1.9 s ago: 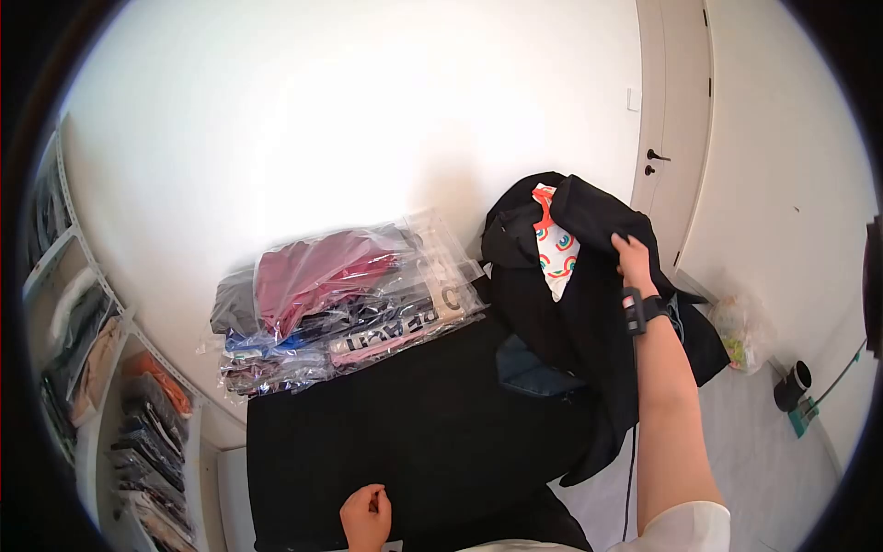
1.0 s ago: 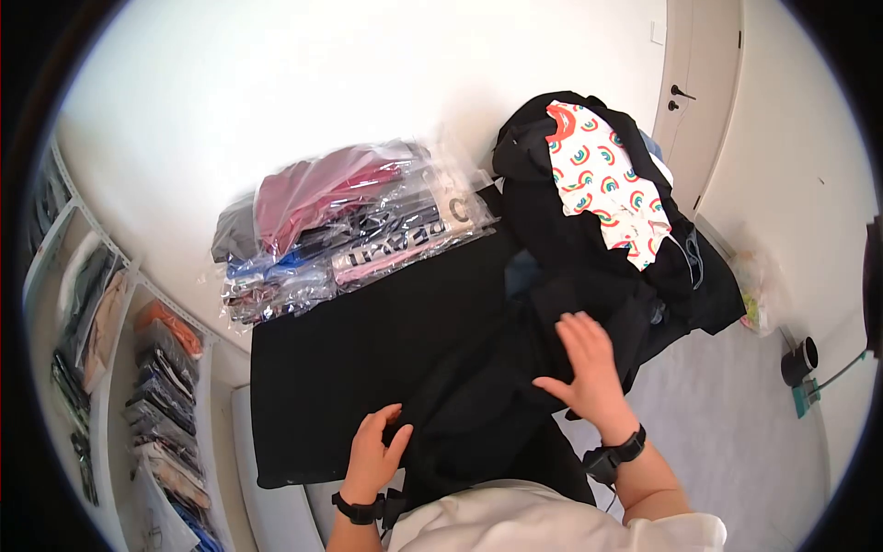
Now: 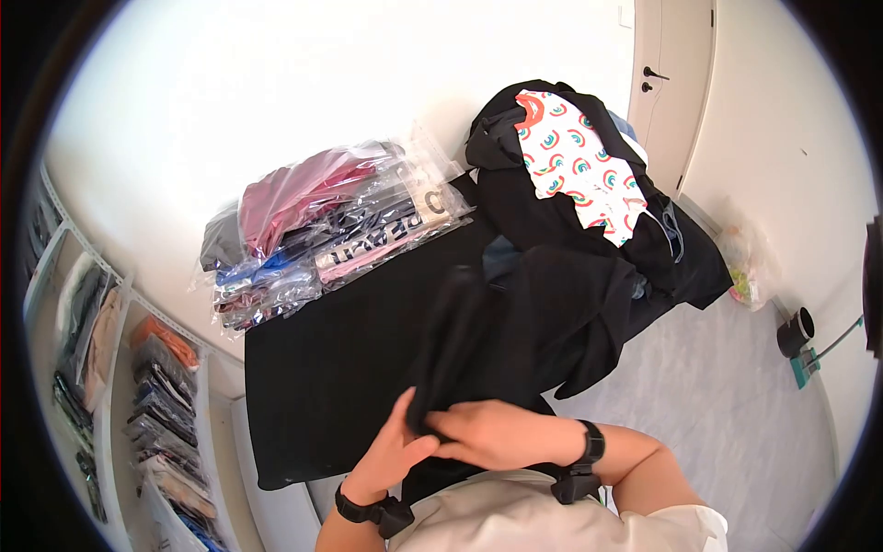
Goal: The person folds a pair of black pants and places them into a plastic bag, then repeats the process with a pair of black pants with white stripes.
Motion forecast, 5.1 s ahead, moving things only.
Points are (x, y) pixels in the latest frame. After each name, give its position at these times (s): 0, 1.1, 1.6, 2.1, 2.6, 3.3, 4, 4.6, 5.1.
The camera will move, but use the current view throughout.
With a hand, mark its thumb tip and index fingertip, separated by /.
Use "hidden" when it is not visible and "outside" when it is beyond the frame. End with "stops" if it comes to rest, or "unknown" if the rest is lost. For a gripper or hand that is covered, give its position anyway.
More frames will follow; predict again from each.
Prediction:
black pants: (524, 338) (296, 498) (312, 481) (391, 376) (350, 364) (374, 374) (361, 402) (407, 316) (407, 321)
left hand: (428, 439)/(429, 387) (150, 495)/(137, 455) (117, 449)/(112, 417) (233, 408)/(248, 410) (216, 430)/(219, 423) (223, 469)/(237, 459) (188, 465)/(198, 453) (213, 383)/(220, 374) (308, 403)/(291, 382)
right hand: (443, 454)/(435, 429) (382, 432)/(337, 395) (499, 428)/(478, 404) (533, 284)/(536, 252) (565, 201)/(552, 196) (560, 452)/(557, 432) (649, 339)/(652, 337) (616, 196)/(605, 198) (588, 227)/(601, 225)

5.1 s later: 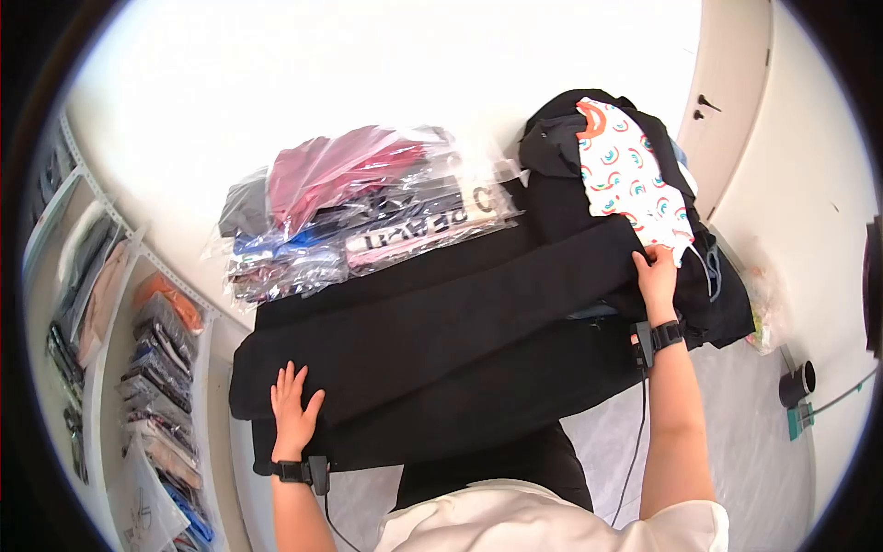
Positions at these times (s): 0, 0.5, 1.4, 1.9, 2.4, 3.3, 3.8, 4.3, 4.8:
black pants: (441, 324) (404, 338) (453, 370) (451, 374) (450, 376) (394, 381) (394, 376) (383, 386) (371, 392)
left hand: (320, 395)/(303, 370) (346, 435)/(332, 401) (403, 454)/(390, 420) (245, 417)/(248, 425) (236, 434)/(237, 438) (398, 416)/(365, 377) (303, 392)/(295, 374) (267, 396)/(251, 399) (270, 396)/(251, 398)
right hand: (637, 253)/(649, 253) (632, 264)/(642, 263) (694, 250)/(686, 256) (677, 279)/(675, 276) (678, 279)/(677, 274) (544, 343)/(544, 324) (566, 337)/(551, 329) (542, 348)/(538, 349) (470, 380)/(470, 344)

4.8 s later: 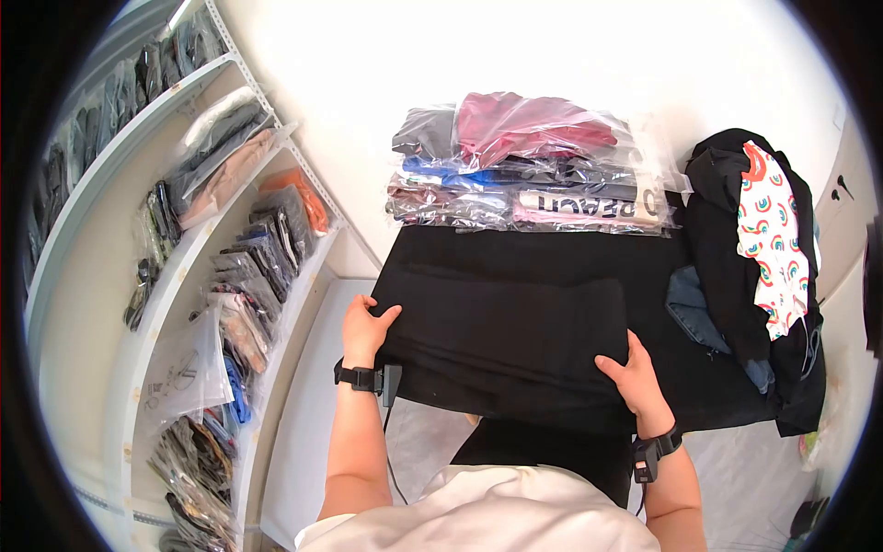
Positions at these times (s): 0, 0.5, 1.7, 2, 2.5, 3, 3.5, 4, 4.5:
black pants: (504, 338) (603, 357) (528, 362) (532, 361) (532, 361) (532, 361) (538, 356) (542, 356) (614, 327)
left hand: (394, 310)/(372, 305) (487, 362)/(473, 349) (475, 363)/(459, 323) (483, 355)/(489, 313) (521, 374)/(527, 329) (522, 369)/(521, 319) (487, 359)/(464, 322) (485, 363)/(465, 359) (542, 348)/(536, 325)
right hand: (601, 359)/(610, 327) (732, 343)/(737, 316) (560, 383)/(567, 341) (559, 381)/(564, 342) (557, 382)/(561, 341) (540, 361)/(551, 315) (583, 362)/(610, 321) (588, 384)/(582, 361) (659, 372)/(677, 329)

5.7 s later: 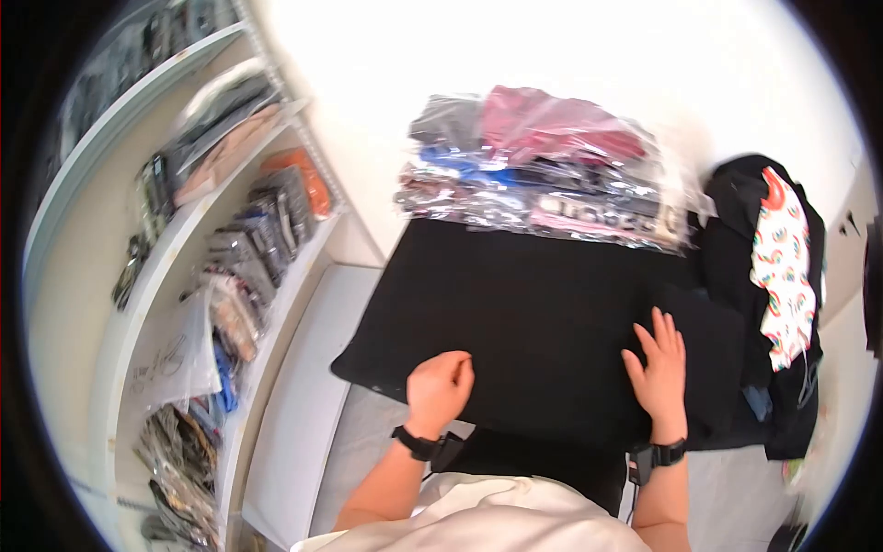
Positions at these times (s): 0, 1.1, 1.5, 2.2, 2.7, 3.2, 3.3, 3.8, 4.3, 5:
clear plastic zip bag: (177, 352) (164, 369) (166, 365) (387, 356) (516, 334) (535, 329) (536, 332) (528, 340) (516, 331) (492, 323)
left hand: (466, 361)/(467, 357) (211, 389)/(208, 391) (198, 378)/(204, 383) (483, 458)/(490, 463) (473, 439)/(481, 422) (484, 387)/(476, 358) (495, 385)/(491, 358) (591, 384)/(579, 384) (579, 360)/(564, 371) (572, 345)/(551, 362)
right hand: (631, 356)/(642, 329) (474, 397)/(467, 375) (474, 398)/(469, 377) (519, 378)/(503, 372) (601, 370)/(590, 374) (596, 378)/(590, 389) (594, 379)/(589, 391) (577, 406)/(588, 389) (569, 419)/(583, 380) (681, 412)/(695, 372)

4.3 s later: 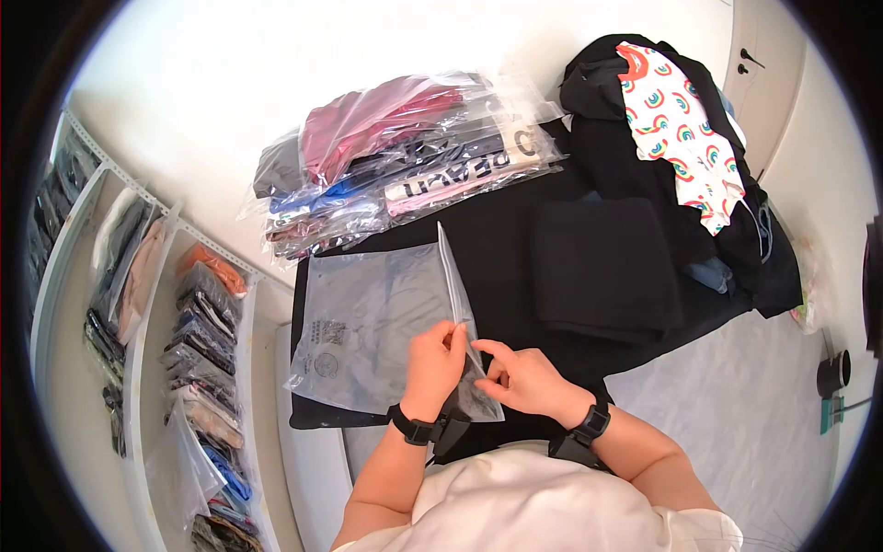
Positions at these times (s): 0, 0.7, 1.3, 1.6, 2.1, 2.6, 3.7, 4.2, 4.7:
black pants: (603, 269) (602, 264) (591, 268) (554, 339) (565, 352) (563, 347) (566, 340) (509, 356) (463, 379)
clear plastic zip bag: (386, 328) (375, 328) (383, 331) (383, 331) (383, 331) (383, 331) (378, 333) (364, 330) (343, 334)
left hand: (464, 326)/(458, 342) (452, 315)/(445, 338) (479, 333)/(486, 326) (509, 336)/(511, 326) (509, 347)/(503, 319) (566, 398)/(514, 336) (464, 366)/(456, 368) (451, 395)/(436, 361) (410, 415)/(419, 352)
right hand: (483, 385)/(478, 343) (608, 329)/(599, 284) (621, 322)/(605, 281) (569, 414)/(560, 370) (622, 336)/(612, 328) (538, 390)/(566, 320) (583, 333)/(566, 311) (517, 353)/(505, 315) (459, 371)/(448, 330)

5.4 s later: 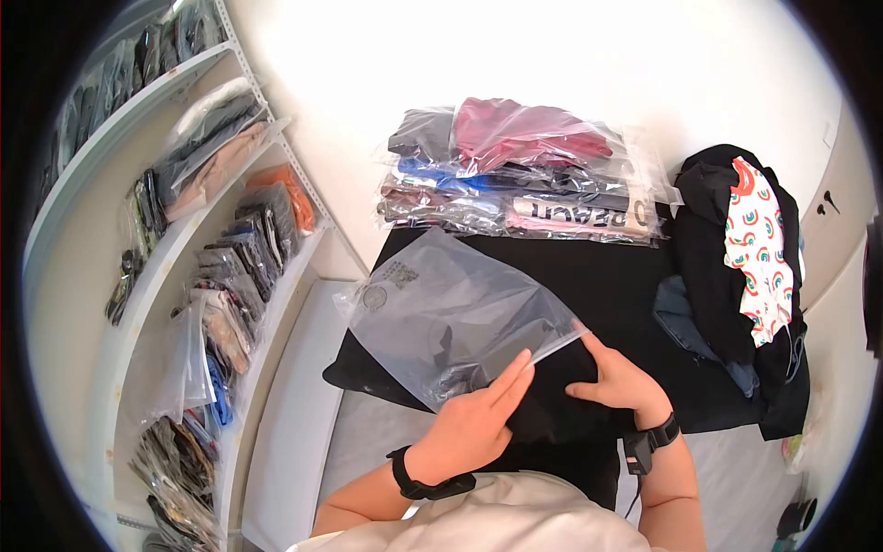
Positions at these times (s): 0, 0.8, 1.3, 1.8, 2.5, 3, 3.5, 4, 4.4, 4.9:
black pants: (517, 379) (459, 363) (431, 342) (442, 337) (465, 334) (483, 329) (483, 329) (483, 329) (483, 329) (477, 341)
clear plastic zip bag: (455, 317) (444, 341) (462, 332) (479, 344) (486, 344) (488, 329) (490, 336) (491, 331) (492, 333) (491, 345)
left hand: (497, 419)/(531, 366) (534, 428)/(567, 381) (530, 442)/(579, 382) (412, 320)/(398, 288) (463, 366)/(453, 329) (476, 350)/(465, 319) (473, 364)/(464, 332) (550, 439)/(561, 436) (551, 441)/(563, 435) (555, 456)/(566, 449)
right hand: (569, 390)/(569, 327) (489, 342)/(512, 366) (450, 339)/(469, 347) (556, 344)/(547, 333) (579, 403)/(559, 408) (567, 425)/(565, 416) (579, 423)/(573, 437) (570, 425)/(569, 437) (569, 426)/(569, 439) (590, 379)/(590, 397)

